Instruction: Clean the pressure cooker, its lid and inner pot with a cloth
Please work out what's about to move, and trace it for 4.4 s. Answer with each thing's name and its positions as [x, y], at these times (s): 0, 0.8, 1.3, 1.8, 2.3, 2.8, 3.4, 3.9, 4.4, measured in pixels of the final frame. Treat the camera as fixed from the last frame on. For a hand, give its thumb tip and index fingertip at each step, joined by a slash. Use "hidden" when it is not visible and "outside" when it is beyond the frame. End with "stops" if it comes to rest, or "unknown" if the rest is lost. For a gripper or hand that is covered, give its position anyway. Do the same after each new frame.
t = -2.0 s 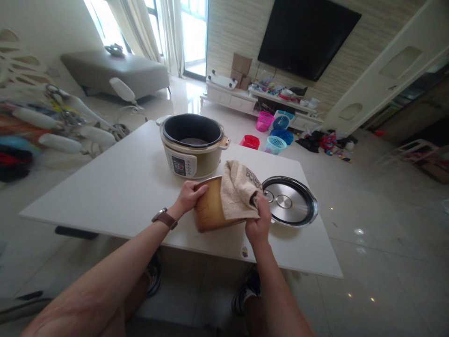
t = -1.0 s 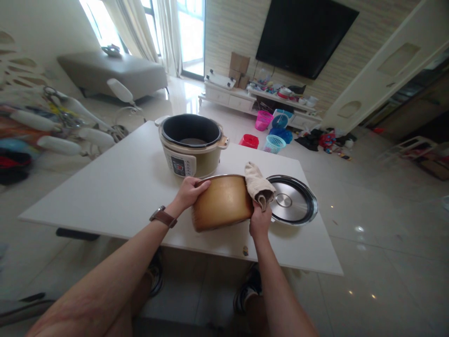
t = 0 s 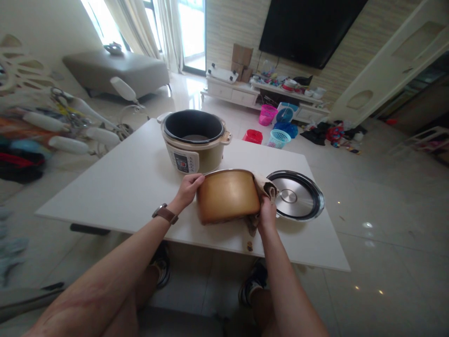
golden inner pot with black interior: [227, 196] [209, 205] [226, 197] [223, 199] [206, 205] [230, 199] [226, 199] [221, 200] [229, 198]
beige patterned cloth: [265, 192] [234, 187] [248, 186] [259, 186] [229, 186] [265, 190] [261, 181] [244, 183] [264, 191]
left hand: [205, 176]/[196, 186] [216, 178]/[201, 189] [203, 179]/[194, 190] [212, 181]/[196, 190] [211, 181]/[197, 190] [205, 180]/[197, 191] [214, 176]/[198, 189] [212, 177]/[199, 190] [204, 178]/[195, 190]
right hand: [263, 193]/[260, 191] [241, 208]/[237, 192] unknown

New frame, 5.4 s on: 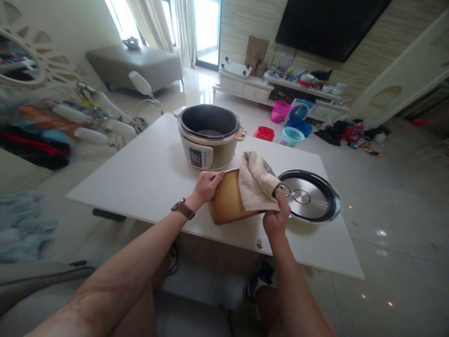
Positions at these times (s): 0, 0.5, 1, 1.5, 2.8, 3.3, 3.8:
golden inner pot with black interior: [232, 198] [240, 195] [237, 195] [227, 195] [253, 198] [255, 190] [239, 179]
beige patterned cloth: [257, 183] [276, 192] hidden hidden [247, 231] stops
left hand: [224, 171]/[213, 185] [217, 171]/[206, 184] [223, 175]/[206, 185] [213, 177]/[192, 191] [232, 246]/[230, 216] [223, 217]/[229, 192] [220, 207]/[218, 196]
right hand: [266, 199]/[266, 185] [273, 195]/[270, 193] unknown

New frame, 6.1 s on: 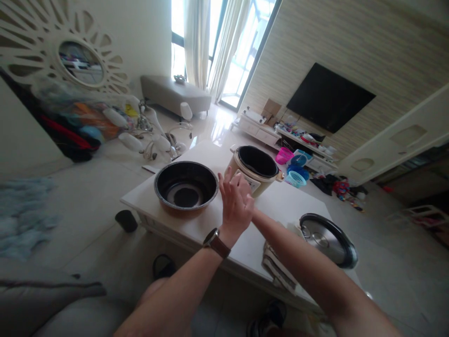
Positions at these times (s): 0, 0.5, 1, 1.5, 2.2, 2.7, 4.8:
beige patterned cloth: [279, 266] [279, 266] [279, 266] [279, 266] [292, 249] [301, 262] [280, 210]
pressure cooker body: [254, 170] [252, 173] [252, 179] [262, 207] [262, 216] stops
left hand: [245, 196]/[243, 174] [246, 202]/[246, 182] [242, 199]/[239, 182] [233, 189]/[224, 179] [238, 190]/[234, 183] [239, 190]/[235, 183] [235, 188]/[234, 183]
right hand: [237, 178]/[235, 174] [247, 175]/[252, 173] [252, 183]/[255, 185] [263, 225]/[268, 227] [270, 268]/[276, 246] [311, 269]/[305, 260] [272, 214]/[279, 210]

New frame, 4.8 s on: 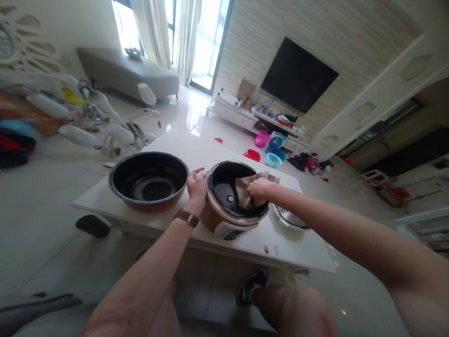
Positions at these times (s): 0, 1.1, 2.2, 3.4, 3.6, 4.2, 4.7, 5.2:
beige patterned cloth: [249, 189] [217, 180] [237, 178] [266, 128] [249, 164] [267, 161] [217, 181] [244, 185]
right hand: [244, 194]/[249, 189] [217, 178]/[215, 173] [248, 182]/[246, 185] [274, 147]/[269, 141] [269, 174]/[261, 169] [279, 159]/[275, 159] [222, 186]/[214, 182] [255, 190]/[254, 192]

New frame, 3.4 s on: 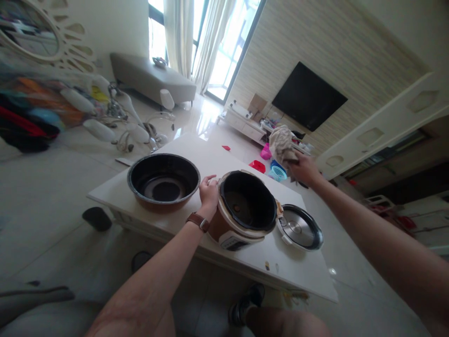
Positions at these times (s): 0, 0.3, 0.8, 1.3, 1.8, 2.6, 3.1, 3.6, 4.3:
beige patterned cloth: [283, 146] [261, 177] [280, 176] [233, 192] [256, 197] [236, 191] [253, 196] [265, 215] [252, 208]
right hand: [286, 164]/[282, 157] [278, 189]/[270, 182] [290, 175]/[286, 175] [232, 195]/[224, 190] [264, 203]/[262, 205] [234, 191]/[230, 188] [260, 200]/[256, 203] [257, 217]/[255, 218] [265, 219]/[257, 217]

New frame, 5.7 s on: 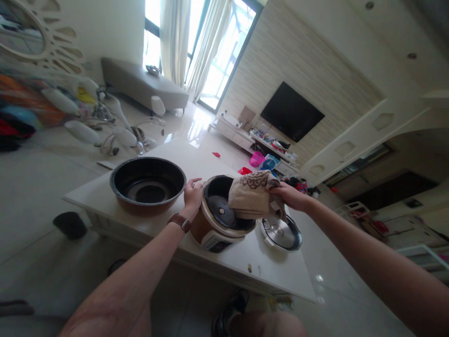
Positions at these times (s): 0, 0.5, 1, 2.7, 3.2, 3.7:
beige patterned cloth: [253, 195] [221, 199] [219, 202] [230, 169] [239, 192] [239, 214]
pressure cooker body: [223, 213] [228, 213] [225, 212] [232, 223] [235, 217] [240, 220]
left hand: [202, 185]/[202, 180] [201, 185]/[201, 180] [201, 186]/[202, 182] [238, 167]/[237, 167] [239, 198]/[240, 195] [236, 207]/[243, 207]
right hand: [266, 193]/[256, 190] [221, 214]/[211, 203] [218, 209]/[217, 209] [274, 235]/[273, 234] [258, 217]/[255, 216] [260, 219]/[256, 217]

